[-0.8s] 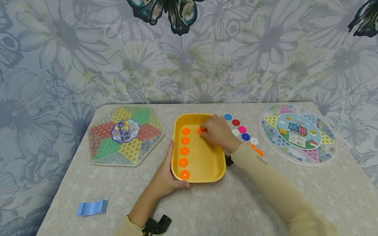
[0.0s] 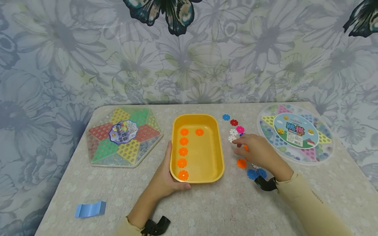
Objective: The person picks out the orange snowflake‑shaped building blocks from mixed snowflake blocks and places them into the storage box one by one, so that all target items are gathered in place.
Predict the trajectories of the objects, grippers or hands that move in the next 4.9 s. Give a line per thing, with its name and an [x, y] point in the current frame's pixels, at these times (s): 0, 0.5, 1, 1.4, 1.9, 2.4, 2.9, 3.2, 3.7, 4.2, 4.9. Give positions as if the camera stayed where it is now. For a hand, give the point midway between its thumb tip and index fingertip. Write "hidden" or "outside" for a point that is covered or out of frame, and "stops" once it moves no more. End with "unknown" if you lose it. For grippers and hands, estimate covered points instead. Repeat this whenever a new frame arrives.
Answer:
orange snowflake block: [242, 163] [241, 163] [241, 164] [241, 166] [240, 159] [225, 142] [203, 141] [199, 141] stops
right hand: [228, 148] [236, 164] [235, 166] [235, 167] [233, 160] [218, 145] [198, 143] [193, 144] [196, 148] [196, 146] [215, 131]

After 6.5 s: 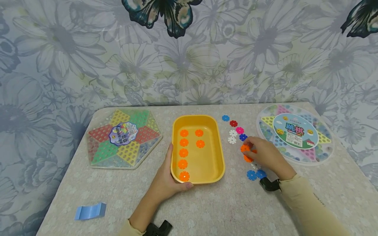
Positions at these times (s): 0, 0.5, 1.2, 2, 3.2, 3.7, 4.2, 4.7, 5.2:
orange snowflake block: [245, 149] [244, 151] [219, 141] [198, 154] stops
orange snowflake block: [248, 158] [248, 158] [248, 158] [248, 158] hidden [248, 157] [247, 156] [246, 157] [241, 151]
right hand: [238, 150] [237, 152] [213, 144] [194, 158] [220, 144] [241, 158] [241, 157] [239, 158] [235, 153]

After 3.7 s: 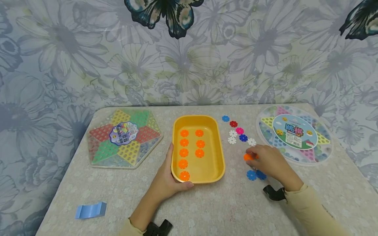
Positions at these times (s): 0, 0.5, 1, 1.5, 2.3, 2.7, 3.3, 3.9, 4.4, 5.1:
orange snowflake block: [248, 157] [247, 156] [246, 157] [242, 151] [204, 155] [201, 162] stops
right hand: [241, 158] [241, 157] [239, 158] [235, 153] [199, 158] [196, 165] [196, 166] [197, 163] [225, 142] [250, 154]

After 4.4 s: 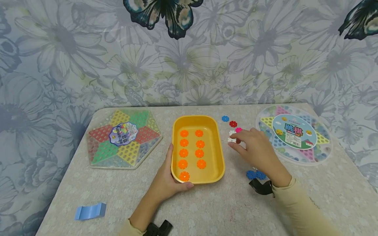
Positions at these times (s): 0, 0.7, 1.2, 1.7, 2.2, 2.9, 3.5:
orange snowflake block: [255, 156] [255, 157] [255, 155] [255, 152] [253, 152] [232, 148] [206, 167]
right hand: [225, 143] [249, 154] [249, 153] [250, 154] [247, 154] [225, 150] [200, 170]

